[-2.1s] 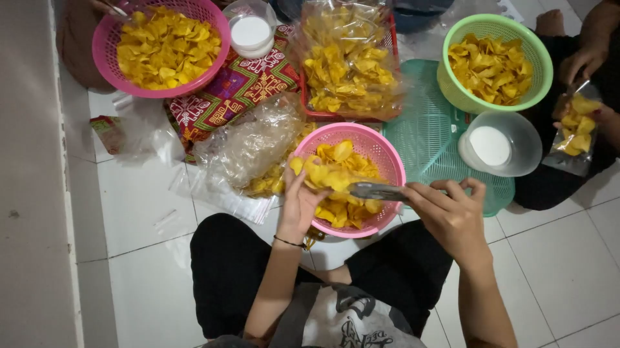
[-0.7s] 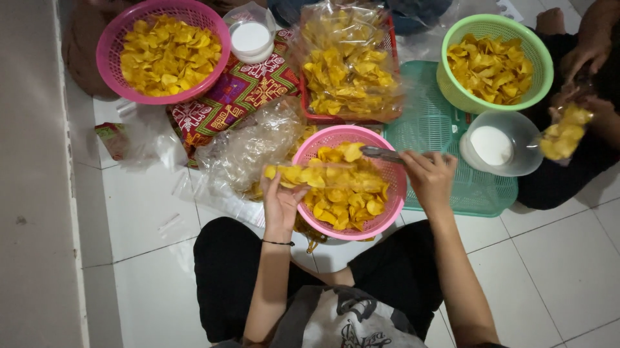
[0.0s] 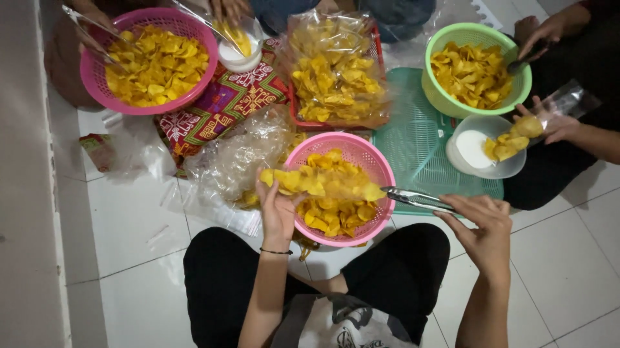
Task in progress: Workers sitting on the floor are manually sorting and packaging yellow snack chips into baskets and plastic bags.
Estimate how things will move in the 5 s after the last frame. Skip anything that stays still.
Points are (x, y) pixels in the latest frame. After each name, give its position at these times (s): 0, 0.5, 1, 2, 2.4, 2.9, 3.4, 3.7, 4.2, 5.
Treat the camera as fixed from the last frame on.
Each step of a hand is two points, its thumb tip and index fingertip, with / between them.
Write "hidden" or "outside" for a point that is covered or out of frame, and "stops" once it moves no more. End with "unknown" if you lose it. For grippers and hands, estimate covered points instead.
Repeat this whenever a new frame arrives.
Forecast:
metal tongs: (421, 200) (410, 198) (386, 195) (383, 198) (413, 193) (379, 194) (382, 199) (383, 194) (376, 195) (377, 188)
left hand: (276, 183)/(261, 164) (280, 185)/(264, 167) (296, 181)/(280, 169) (295, 183)/(282, 168) (278, 184)/(277, 167) (279, 181)/(285, 170) (276, 180)/(277, 171) (278, 183)/(279, 174) (277, 181)/(276, 171) (277, 184)/(278, 175)
right hand: (434, 219)/(441, 198) (429, 213)/(432, 195) (409, 201)/(406, 195) (413, 204)/(404, 201) (432, 206)/(432, 189) (385, 193)/(383, 189) (395, 206)/(392, 194) (392, 194)/(388, 190) (387, 195)/(383, 189) (389, 190)/(384, 185)

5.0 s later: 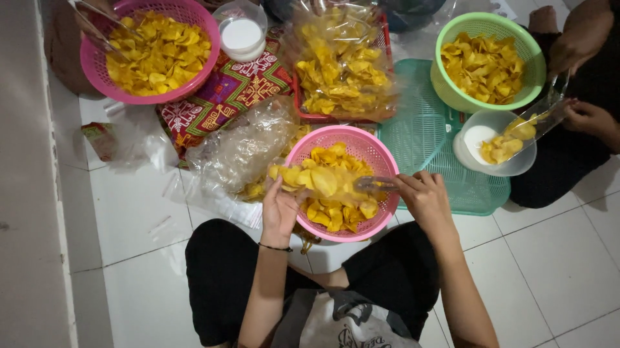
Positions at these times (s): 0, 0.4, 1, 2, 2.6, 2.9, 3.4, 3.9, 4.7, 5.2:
metal tongs: (382, 185) (371, 185) (368, 182) (396, 185) (421, 197) (377, 196) (375, 196) (420, 186) (370, 182) (433, 194)
left hand: (279, 178)/(281, 170) (278, 177)/(279, 168) (279, 179)/(283, 171) (274, 179)/(270, 170) (281, 184)/(270, 171) (294, 182)/(284, 168) (288, 180)/(282, 168) (270, 180)/(275, 174) (268, 178)/(275, 171) (275, 182)/(272, 175)
right hand: (394, 186)/(389, 181) (388, 182)/(379, 176) (385, 178)/(372, 174) (415, 192)/(410, 181) (447, 210)/(449, 197) (402, 199)/(398, 194) (404, 200)/(396, 192) (441, 209)/(448, 184) (384, 193)/(380, 182) (459, 210)/(466, 194)

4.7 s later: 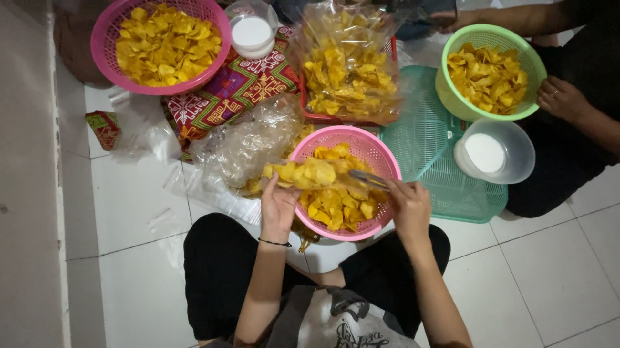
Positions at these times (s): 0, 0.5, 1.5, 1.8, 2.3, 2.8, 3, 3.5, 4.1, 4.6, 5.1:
metal tongs: (376, 182) (439, 195) (419, 180) (389, 184) (385, 181) (387, 192) (393, 176) (387, 171) (427, 203) (387, 190) (412, 176)
small clear bag of chips: (308, 174) (314, 177) (313, 179) (309, 178) (308, 177) (304, 176) (305, 176) (302, 175) (318, 181) (329, 183) (310, 175)
left hand: (274, 172)/(281, 166) (282, 177)/(279, 170) (279, 175)/(276, 169) (278, 177)/(277, 169) (276, 177)/(274, 170) (270, 177)/(273, 169) (270, 177)/(273, 169) (268, 178)/(269, 169) (285, 181)/(286, 173) (301, 177)/(301, 171) (277, 176)/(278, 170)
right hand: (389, 193)/(385, 182) (464, 212)/(472, 196) (446, 192)/(443, 181) (401, 198)/(399, 184) (397, 192)/(393, 181) (403, 207)/(400, 189) (404, 189)/(402, 173) (396, 177)/(389, 171) (453, 224)/(460, 200) (415, 196)/(408, 188) (425, 192)/(428, 173)

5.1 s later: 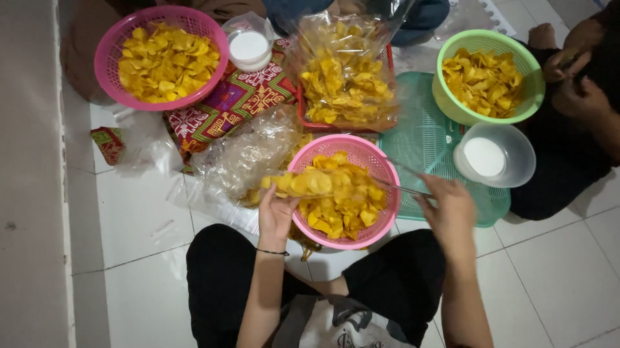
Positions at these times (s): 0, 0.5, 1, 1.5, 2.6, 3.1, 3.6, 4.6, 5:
metal tongs: (404, 182) (381, 179) (394, 183) (395, 201) (379, 181) (382, 183) (385, 176) (374, 188) (380, 195)
right hand: (417, 197)/(419, 178) (398, 176)/(395, 179) (407, 193)/(405, 182) (419, 208)/(414, 199) (393, 190)/(390, 180) (395, 187)/(385, 183) (398, 187)/(399, 177) (384, 202)/(383, 188) (394, 207)/(392, 190)

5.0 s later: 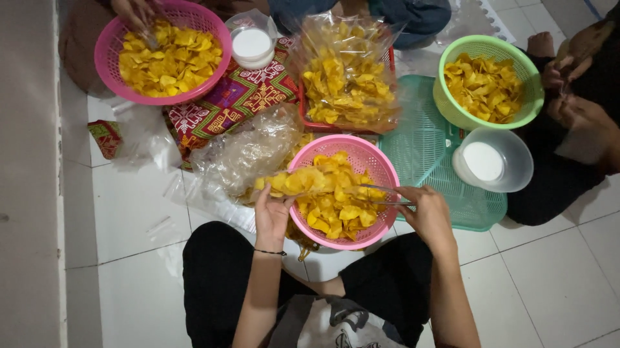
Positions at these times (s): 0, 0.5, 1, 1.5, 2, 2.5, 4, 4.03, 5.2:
metal tongs: (383, 195) (382, 185) (380, 179) (369, 189) (381, 187) (375, 177) (374, 194) (372, 196) (379, 199)
small clear bag of chips: (298, 182) (300, 182) (300, 181) (300, 181) (301, 181) (300, 183) (321, 188) (319, 188) (312, 190)
left hand: (268, 183)/(272, 176) (268, 182)/(272, 176) (266, 181)/(271, 175) (268, 181)/(273, 176) (269, 182)/(272, 177) (268, 183)/(271, 178) (295, 184)/(296, 173) (293, 183)/(297, 172) (285, 187)/(296, 177)
right hand: (396, 208)/(394, 190) (392, 197)/(389, 184) (391, 190)/(386, 177) (375, 203)/(379, 190) (390, 203)/(394, 192) (387, 178)/(380, 171) (398, 200)/(397, 194) (397, 200)/(394, 195) (388, 220)/(394, 202)

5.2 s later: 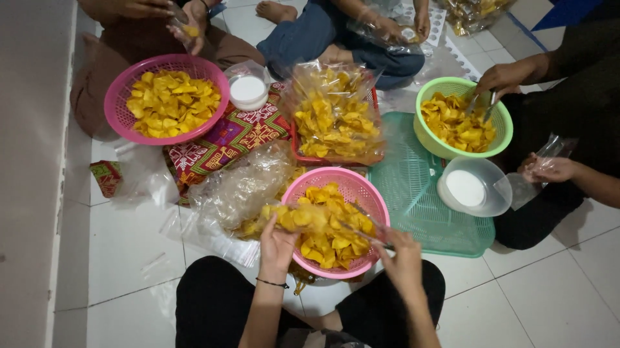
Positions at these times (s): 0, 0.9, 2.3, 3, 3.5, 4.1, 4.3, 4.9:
metal tongs: (366, 226) hidden (354, 238) stops
small clear bag of chips: (300, 217) (320, 227) (389, 288) (388, 132) (352, 123) (348, 130) stops
left hand: (274, 215)/(285, 206) (295, 229)/(301, 207) (253, 244)/(249, 237) (255, 253)/(246, 240) (244, 248)/(247, 247) (239, 251)/(235, 244) (238, 256)/(237, 254) (237, 246)/(238, 244)
right hand: (373, 244)/(378, 227) (344, 241)/(351, 256) (407, 284)/(397, 289) (426, 142)/(417, 142) (375, 131)/(385, 137) (387, 148)/(393, 151) (396, 184)/(394, 181) (438, 263)/(428, 255)

